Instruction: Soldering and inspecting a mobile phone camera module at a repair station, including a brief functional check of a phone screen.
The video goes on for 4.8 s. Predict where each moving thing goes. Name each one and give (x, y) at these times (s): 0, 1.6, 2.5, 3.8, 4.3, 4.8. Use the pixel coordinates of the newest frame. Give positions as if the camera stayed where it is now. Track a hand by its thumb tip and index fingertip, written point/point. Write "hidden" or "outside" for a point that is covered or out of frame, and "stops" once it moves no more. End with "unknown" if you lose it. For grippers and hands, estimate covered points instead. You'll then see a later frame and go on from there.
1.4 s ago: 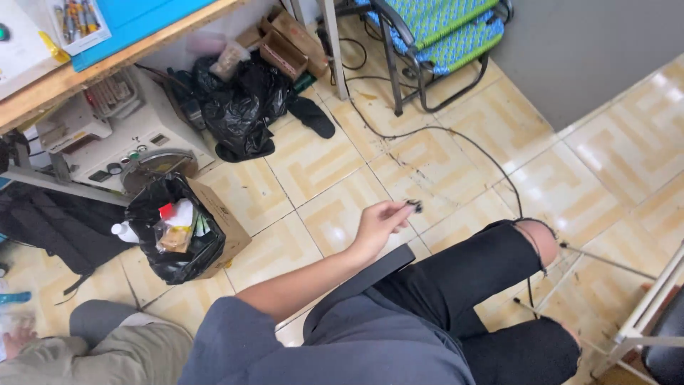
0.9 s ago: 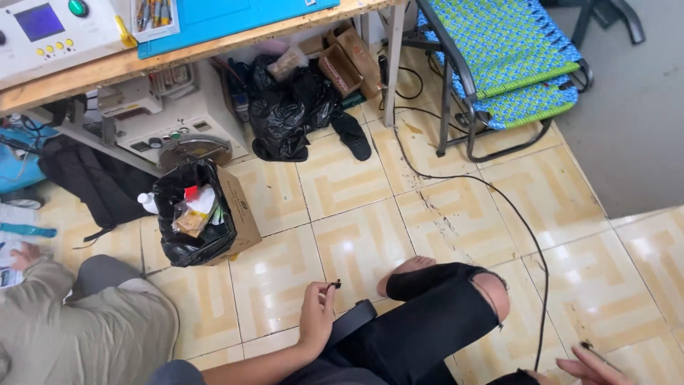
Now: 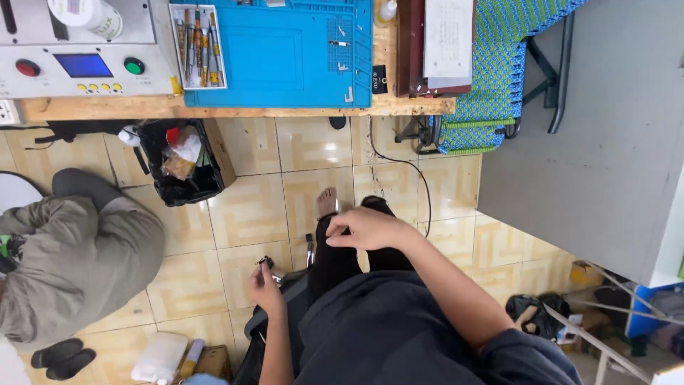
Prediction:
small black phone module with flex cable: (265, 262) outside outside outside outside outside
left hand: (263, 269)/(264, 270) outside outside outside outside outside

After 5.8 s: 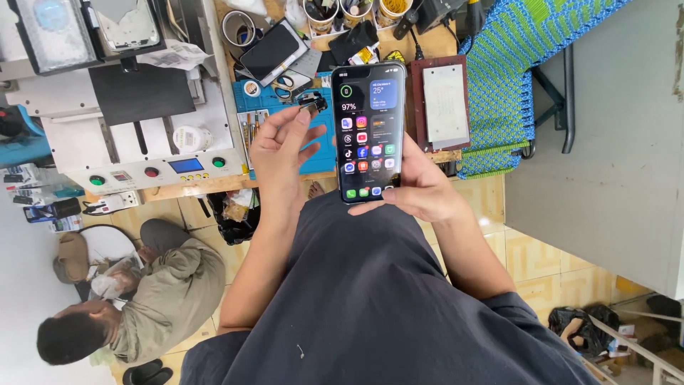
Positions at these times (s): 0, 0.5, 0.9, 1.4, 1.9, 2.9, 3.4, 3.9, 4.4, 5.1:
small black phone module with flex cable: (312, 105) (320, 109) (326, 113) (331, 110) (329, 108) (322, 108) (317, 114) (309, 144) (302, 165) (259, 189)
black smartphone in clear case: (369, 133) (350, 163) (334, 185) (340, 199) (337, 198) (331, 202) (367, 186) (538, 226) (423, 230) outside
left hand: (306, 115)/(300, 109) (307, 118)/(306, 116) (313, 125)/(310, 118) (322, 117)/(318, 117) (318, 115)/(314, 114) (311, 115)/(309, 113) (306, 123)/(302, 120) (303, 147)/(302, 146) (296, 169)/(295, 167) (255, 195)/(254, 197)
right hand: (389, 197)/(374, 125) (371, 224)/(353, 153) (358, 244)/(338, 173) (361, 261)/(344, 186) (355, 261)/(341, 185) (350, 267)/(334, 193) (366, 265)/(367, 169) (569, 248)/(530, 206) (449, 228)/(424, 210) outside

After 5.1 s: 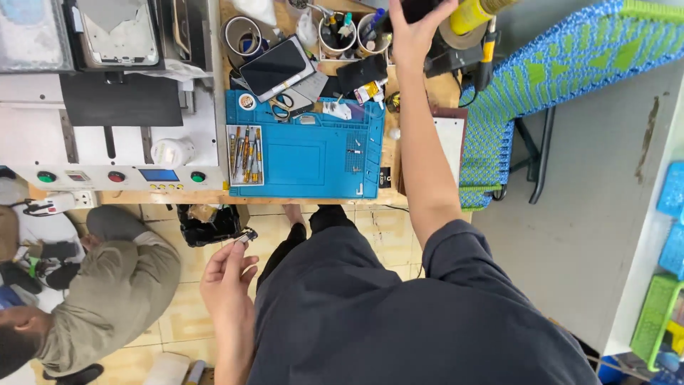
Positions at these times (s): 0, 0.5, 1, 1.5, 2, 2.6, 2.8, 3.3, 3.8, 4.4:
small black phone module with flex cable: (245, 237) (242, 237) (241, 247) (217, 283) outside outside outside outside outside outside
black smartphone in clear case: (420, 7) outside outside outside (363, 18) (363, 18) (363, 18) (363, 18) hidden hidden
left hand: (240, 246)/(239, 245) (236, 245)/(235, 248) (237, 254)/(236, 255) (212, 295)/(213, 290) outside outside outside outside outside outside
right hand: (395, 3)/outside outside outside outside (222, 283)/(217, 276) outside/(320, 378) (334, 374)/(328, 362) (320, 376)/(313, 370) outside outside

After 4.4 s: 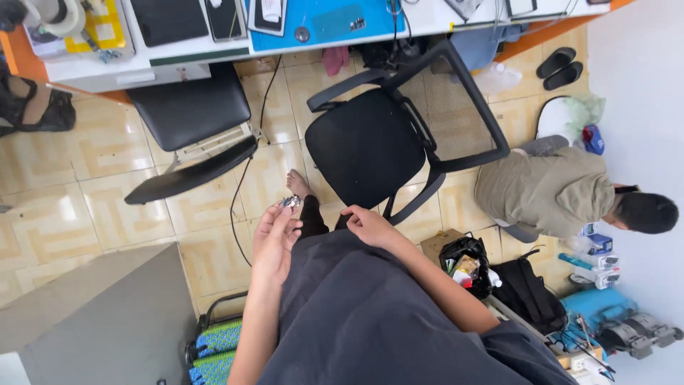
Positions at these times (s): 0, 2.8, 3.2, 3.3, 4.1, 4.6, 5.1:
small black phone module with flex cable: (290, 202) (349, 46) (351, 45) (351, 45) (352, 42) (353, 40) (351, 34)
left hand: (287, 213)/(285, 209) (350, 51)/(344, 46) (352, 51)/(345, 46) (352, 51)/(345, 46) (352, 49)/(346, 43) (353, 48)/(348, 42) (350, 39)/(345, 35)
right hand: (347, 225)/(341, 216) outside unknown

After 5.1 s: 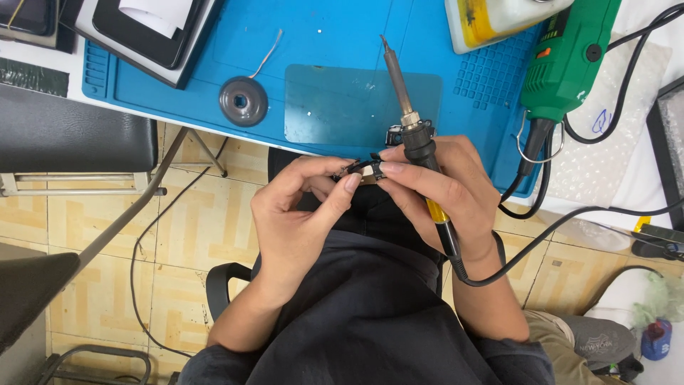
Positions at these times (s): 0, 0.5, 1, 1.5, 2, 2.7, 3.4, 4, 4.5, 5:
small black phone module with flex cable: (366, 170) (366, 169) (372, 175) (378, 183) (383, 188) (389, 194) (421, 238) (439, 261) (440, 263) (437, 256)
yellow and black soldering iron: (420, 150) (420, 147) (426, 154) (441, 156) (429, 160) (442, 159) (498, 207) (509, 229) (514, 229) (513, 225)
left hand: (356, 180)/(348, 164) (355, 178)/(351, 159) (358, 176)/(358, 169) (369, 189)/(361, 180) (372, 198)/(362, 182) (367, 198)/(367, 184) (407, 249)/(392, 230) (424, 291)/(411, 278) (419, 280)/(407, 271) (409, 270)/(406, 259)
right hand: (381, 177)/(392, 167) (380, 175)/(393, 166) (386, 181)/(397, 174) (400, 175)/(414, 176) (426, 193)/(411, 180) (409, 200)/(423, 188) (433, 244)/(475, 240) (450, 264)/(492, 263) (456, 270)/(501, 264) (452, 264)/(498, 263)

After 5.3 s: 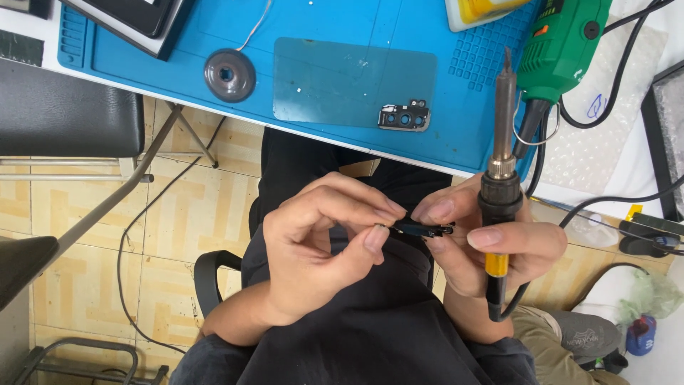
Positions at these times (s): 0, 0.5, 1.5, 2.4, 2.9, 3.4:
small black phone module with flex cable: (420, 229) (422, 226) (432, 222) (378, 218) (351, 227) (318, 216)
yellow and black soldering iron: (500, 198) (499, 196) (510, 193) outside hidden hidden
left hand: (388, 232)/(382, 223) (381, 221)/(380, 220) (406, 233)/(407, 193) (370, 221)/(371, 218) (341, 229)/(341, 225) (309, 221)/(308, 218)
right hand: (437, 237)/(485, 236) (435, 232)/(484, 233) (446, 230)/(492, 226) outside outside outside

